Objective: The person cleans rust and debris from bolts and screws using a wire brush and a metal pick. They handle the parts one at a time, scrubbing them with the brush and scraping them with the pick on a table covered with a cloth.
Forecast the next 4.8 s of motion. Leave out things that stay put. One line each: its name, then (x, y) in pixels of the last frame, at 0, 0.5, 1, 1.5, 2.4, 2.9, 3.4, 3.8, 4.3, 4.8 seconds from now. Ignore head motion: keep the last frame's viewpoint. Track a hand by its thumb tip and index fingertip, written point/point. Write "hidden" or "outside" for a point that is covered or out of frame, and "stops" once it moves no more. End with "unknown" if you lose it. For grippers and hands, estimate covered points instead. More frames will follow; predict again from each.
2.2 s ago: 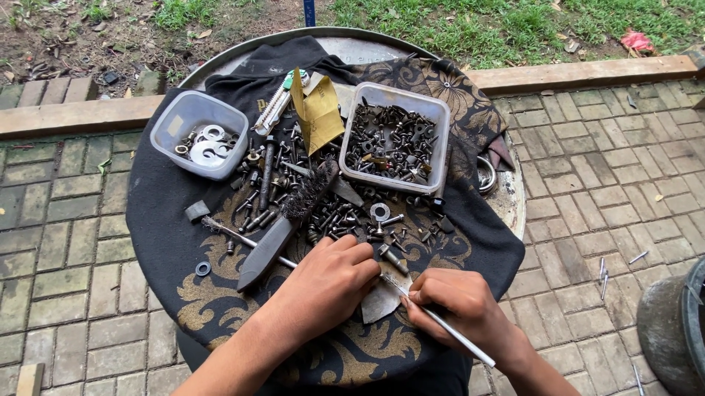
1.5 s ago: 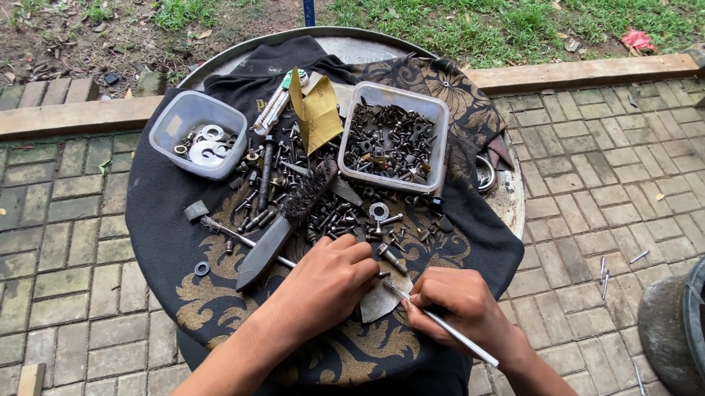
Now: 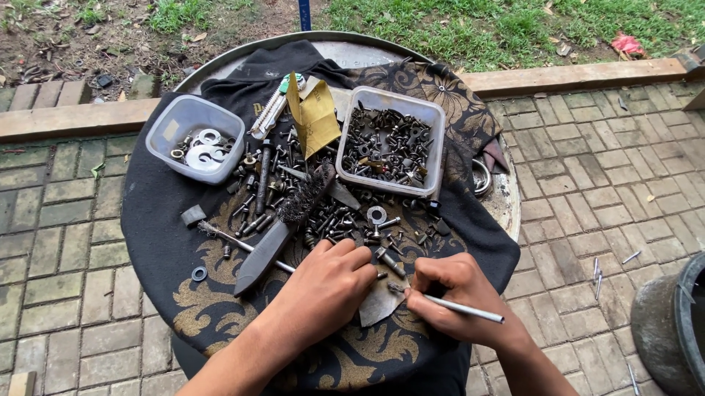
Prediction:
thin silver-handled wire brush: (445, 304) (442, 303) (444, 297) (444, 278) (440, 283) (442, 283) (443, 286) (445, 286) (442, 293) (447, 277)
left hand: (365, 277)/(358, 287) (364, 280)/(360, 286) (363, 280)/(359, 287) (366, 282)/(360, 288) (363, 278)/(358, 286) (364, 280)/(360, 286) (364, 282)/(359, 288) (363, 278)/(360, 287) (366, 280)/(359, 286) (370, 286)/(380, 271)
right hand: (406, 292)/(434, 300) (400, 288)/(424, 298) (400, 283)/(422, 293) (399, 271)/(422, 280) (401, 288)/(430, 288) (402, 277)/(421, 286) (400, 283)/(423, 291) (401, 281)/(427, 289) (401, 294)/(427, 299) (404, 274)/(431, 281)

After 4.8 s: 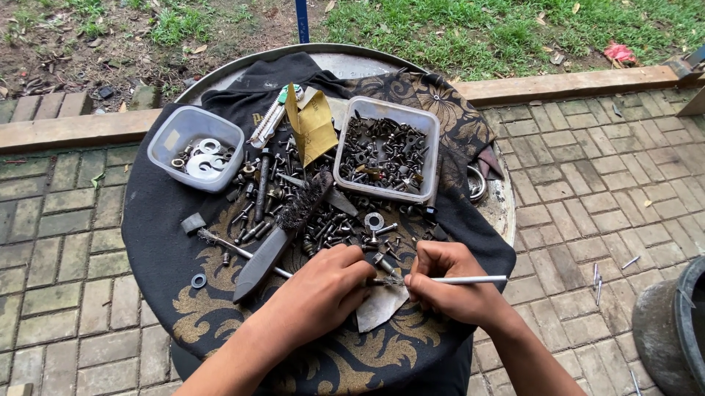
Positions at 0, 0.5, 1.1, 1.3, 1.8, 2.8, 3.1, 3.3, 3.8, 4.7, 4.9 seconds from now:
thin silver-handled wire brush: (444, 280) (443, 278) (437, 288) (439, 285) (444, 289) (445, 279) (438, 289) (437, 300) (437, 299) (443, 288) (441, 288)
left hand: (368, 290)/(378, 275) (369, 283)/(367, 282) (371, 282)/(363, 287) (368, 281)/(360, 288) (364, 282)/(355, 286) (364, 284)/(354, 288) (363, 287)/(356, 290) (363, 288)/(353, 292) (364, 284)/(353, 291) (361, 283)/(353, 288) (364, 281)/(358, 287)
right hand: (402, 278)/(428, 284) (399, 272)/(424, 281) (393, 285)/(415, 295) (394, 285)/(417, 294) (397, 291)/(426, 294) (399, 284)/(410, 279) (393, 288)/(406, 291) (394, 294)/(413, 298) (390, 302)/(416, 302) (397, 285)/(413, 287) (398, 285)/(411, 289)

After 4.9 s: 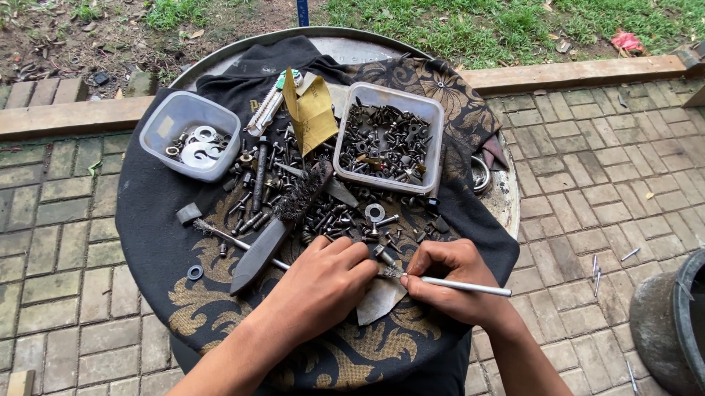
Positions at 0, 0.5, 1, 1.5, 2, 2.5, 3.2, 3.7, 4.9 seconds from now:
thin silver-handled wire brush: (446, 283) (441, 290) (442, 290) (443, 290) (445, 287) (438, 297) (443, 294) (445, 305) (455, 293)
right hand: (402, 280)/(415, 284) (395, 287)/(417, 291) (395, 286)/(412, 291) (396, 286)/(413, 291) (398, 284)/(414, 291) (392, 289)/(413, 290) (398, 286)/(413, 290) (395, 295)/(418, 299) (404, 280)/(425, 283)

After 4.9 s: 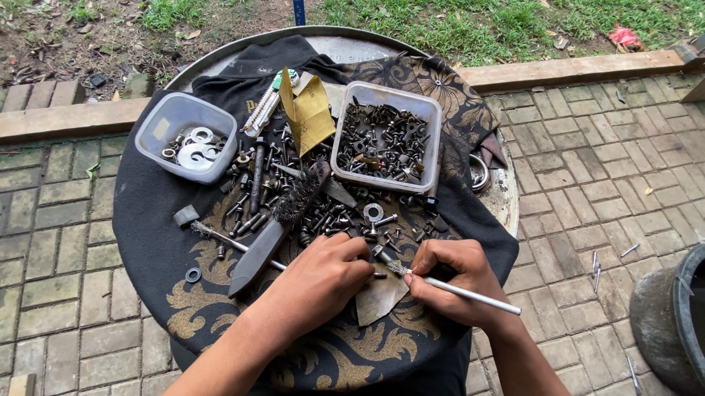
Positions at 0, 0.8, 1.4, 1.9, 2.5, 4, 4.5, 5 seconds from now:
thin silver-handled wire brush: (454, 289) (444, 303) (444, 297) (440, 296) (441, 293) (444, 295) stops
right hand: (403, 277)/(424, 280) (396, 300)/(417, 300) (397, 291)/(422, 295) (391, 292)/(416, 296) (392, 289)/(412, 293) (398, 287)/(417, 290) (402, 296)/(424, 296) (400, 285)/(422, 289)

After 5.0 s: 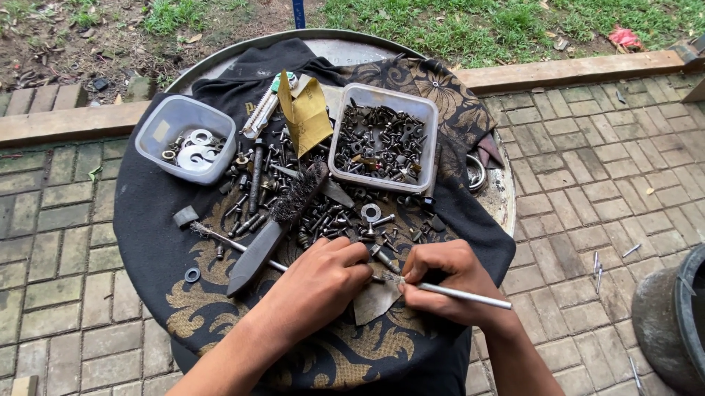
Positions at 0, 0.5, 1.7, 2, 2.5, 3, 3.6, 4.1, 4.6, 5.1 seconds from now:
thin silver-handled wire brush: (446, 291) (448, 292) (454, 292) (455, 284) (496, 161) (429, 173) (430, 178) (435, 170) (429, 173) (430, 186)
small dark bolt: (376, 279) (375, 281) (360, 261) (368, 243) hidden hidden hidden hidden hidden hidden
left hand: (364, 278)/(352, 288) (369, 277)/(355, 285) (357, 263)/(351, 259) (359, 248)/(353, 247) (401, 187)/(384, 193) (372, 195)/(392, 186) (369, 200)/(392, 191) (366, 201)/(392, 190) (365, 198)/(392, 192) (366, 199)/(396, 187)
right hand: (398, 285)/(420, 289) (401, 283)/(419, 288) (400, 283)/(425, 286) (405, 273)/(426, 276) (463, 137)/(453, 145) (433, 163)/(432, 163) (438, 162)/(428, 149) (431, 161)/(431, 157) (439, 162)/(430, 167) (439, 178)/(429, 175)

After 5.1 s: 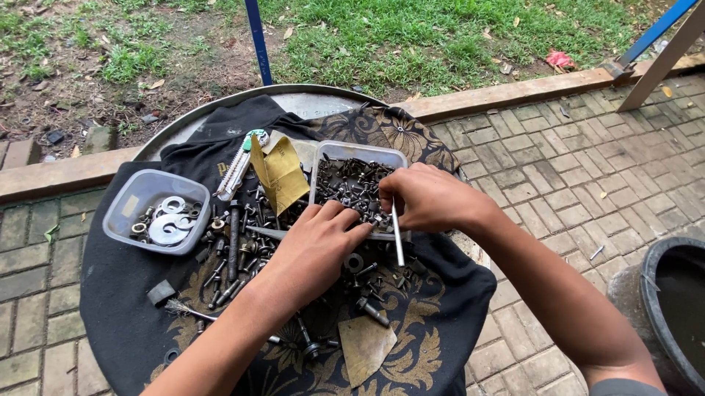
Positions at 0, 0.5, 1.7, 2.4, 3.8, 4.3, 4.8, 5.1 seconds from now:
thin silver-handled wire brush: (397, 229) (387, 225) (436, 257) (434, 293) (425, 309) stops
small dark bolt: hidden hidden (396, 239) (356, 304) stops
left hand: (338, 246)/(366, 231) (337, 247)/(368, 230) (398, 257)/(391, 246) (353, 307)/(337, 313) (358, 306)/(349, 305) (346, 303)/(338, 312) stops
right hand: (404, 221)/(395, 219) (399, 226)/(390, 213) (403, 244)/(422, 237) (398, 296)/(403, 291) (390, 315)/(398, 316) (390, 313)/(400, 315) stops

